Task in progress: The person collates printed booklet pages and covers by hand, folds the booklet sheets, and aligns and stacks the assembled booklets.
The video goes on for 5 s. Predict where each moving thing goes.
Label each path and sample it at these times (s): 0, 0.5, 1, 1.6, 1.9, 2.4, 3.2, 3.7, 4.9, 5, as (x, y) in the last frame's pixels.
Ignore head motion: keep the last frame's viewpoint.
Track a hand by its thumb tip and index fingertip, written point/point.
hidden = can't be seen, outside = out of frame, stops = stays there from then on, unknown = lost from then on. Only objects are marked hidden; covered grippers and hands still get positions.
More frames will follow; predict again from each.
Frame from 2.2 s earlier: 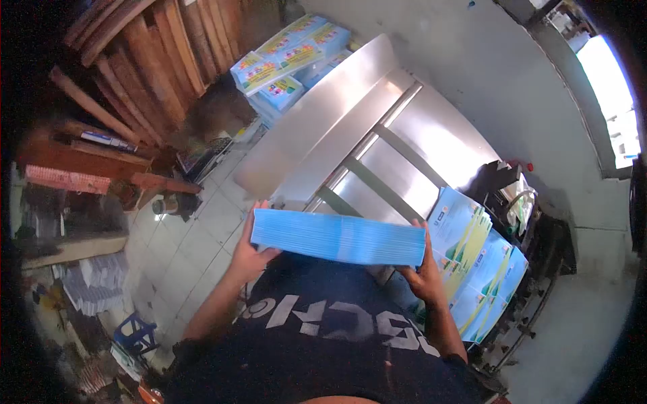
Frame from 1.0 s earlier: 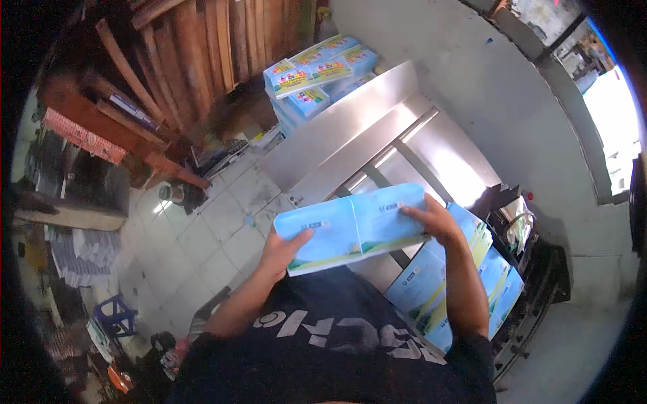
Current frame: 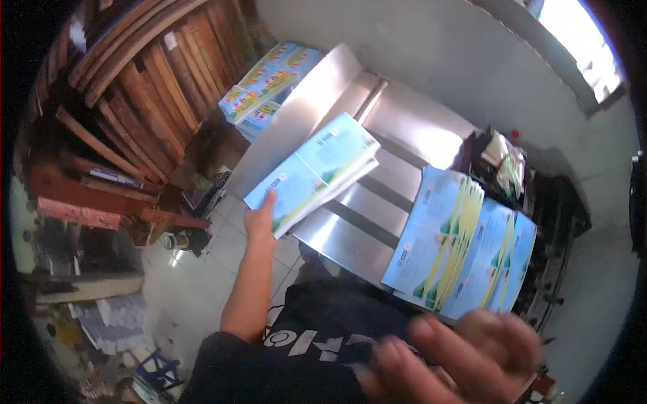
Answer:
stack of blue booklets: (311, 172) (325, 133) (327, 146) stops
bunch of blue booklets: (433, 237) (433, 237) (437, 233) (403, 225) (422, 228) (408, 230) (392, 226) (367, 216) (368, 224) (370, 225)
left hand: (275, 195)/(268, 191) (280, 168)/(283, 168) (262, 175)/(267, 175) (372, 205)/(379, 206) (379, 215)/(388, 218) (376, 218)/(384, 220) (359, 217)/(362, 214) (358, 218)/(360, 215) (366, 218)/(362, 197) (369, 218)/(364, 197)
right hand: (397, 367)/(382, 366) (465, 281)/(485, 261) (446, 246)/(464, 240) (425, 257)/(426, 246) (442, 258)/(439, 248) (432, 250)/(426, 248) (439, 245)/(432, 245) (441, 246)/(433, 246) (428, 244)/(445, 233) (429, 246)/(438, 237)

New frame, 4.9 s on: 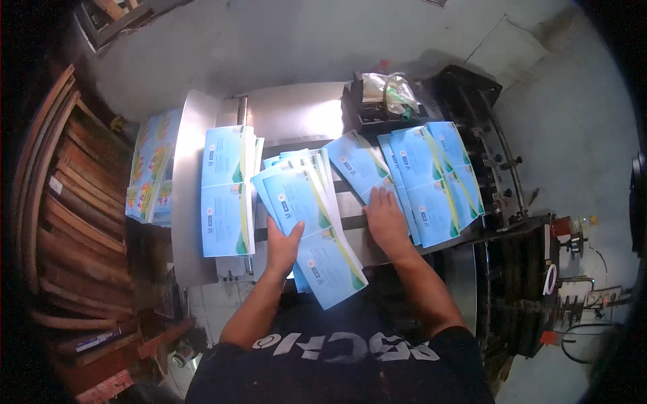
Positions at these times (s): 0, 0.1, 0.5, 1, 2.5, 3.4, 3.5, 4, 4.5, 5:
bunch of blue booklets: (308, 227) (312, 226) (318, 222) (336, 214) (332, 218) (327, 218) (328, 218) (330, 216) (326, 212) (369, 228)
small pile of blue booklets: (423, 185) (423, 185) (423, 185) (423, 185) (423, 185) (414, 168) (395, 185) hidden hidden hidden
left hand: (303, 224)/(287, 209) (305, 223)/(289, 208) (308, 224)/(291, 212) (328, 219)/(305, 205) (327, 221)/(309, 207) (325, 220)/(308, 207) (328, 221)/(309, 207) (328, 221)/(312, 207) (327, 215)/(301, 189) (359, 242)/(362, 202)
right hand: (369, 206)/(376, 186) (370, 207)/(373, 193) (409, 203)/(427, 184) (348, 253)/(347, 230) (412, 201)/(412, 196) (415, 201)/(420, 183) (392, 215)/(392, 199) (444, 190)/(457, 174) (363, 262)/(356, 222) (415, 235)/(421, 179)

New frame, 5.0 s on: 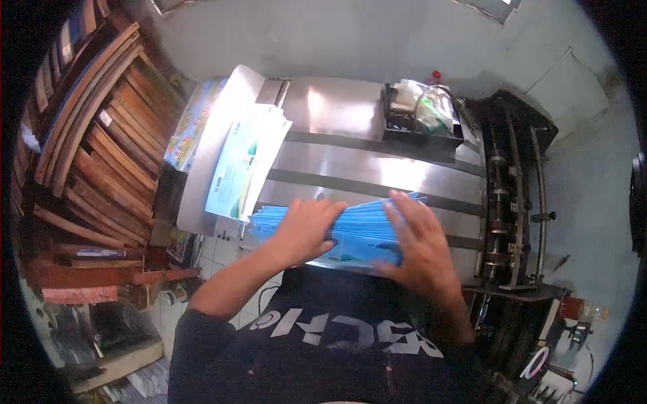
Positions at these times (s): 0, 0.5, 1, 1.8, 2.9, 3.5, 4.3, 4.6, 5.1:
bunch of blue booklets: (339, 230) (346, 241) (346, 241) (345, 236) (348, 235) (347, 237) (333, 237) (345, 239) (347, 234)
left hand: (332, 242)/(345, 204) (329, 248)/(353, 218) (249, 217)/(289, 201) (294, 249)/(271, 206) (296, 252)/(279, 215) (290, 249)/(279, 219) (287, 244)/(286, 227) (294, 243)/(280, 209) (294, 241)/(284, 227)
right hand: (383, 254)/(402, 196) (384, 258)/(379, 225) (440, 252)/(420, 220) (393, 260)/(417, 227) (392, 265)/(393, 260) (487, 225)/(486, 214) (389, 256)/(393, 234) (398, 267)/(416, 227) (400, 240)/(411, 219)

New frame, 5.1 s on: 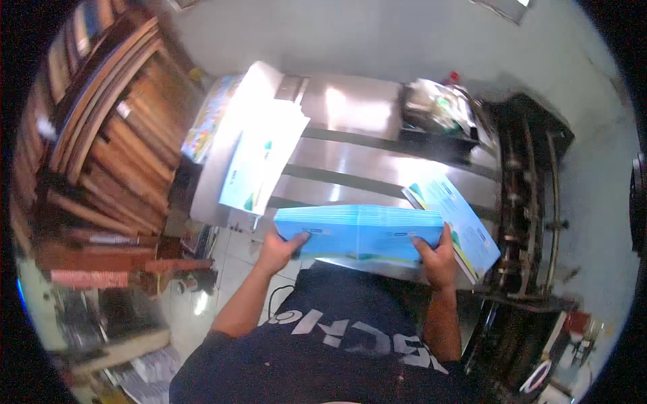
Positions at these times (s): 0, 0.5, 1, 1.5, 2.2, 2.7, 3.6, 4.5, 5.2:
stack of blue booklets: (262, 157) (262, 157) (262, 157) (261, 156) (287, 160) (333, 224) (337, 225) (335, 241) (308, 373)
bunch of blue booklets: (358, 231) (261, 229) (252, 148) (251, 145) (265, 174) (318, 245) (329, 246) (334, 240) (312, 385)
left hand: (305, 236)/(297, 221) (234, 248)/(226, 227) (247, 142)/(247, 141) (242, 141)/(249, 143) (208, 170)/(229, 159) (247, 188)/(283, 200) (257, 248)/(270, 202) (271, 232)/(277, 216) (303, 359)/(307, 348)
right hand: (410, 240)/(423, 220) (321, 232)/(314, 172) (252, 150)/(272, 144) (252, 138)/(279, 143) (304, 205)/(312, 153) (405, 216)/(398, 206) (394, 283)/(409, 226) (388, 283)/(404, 256) outside

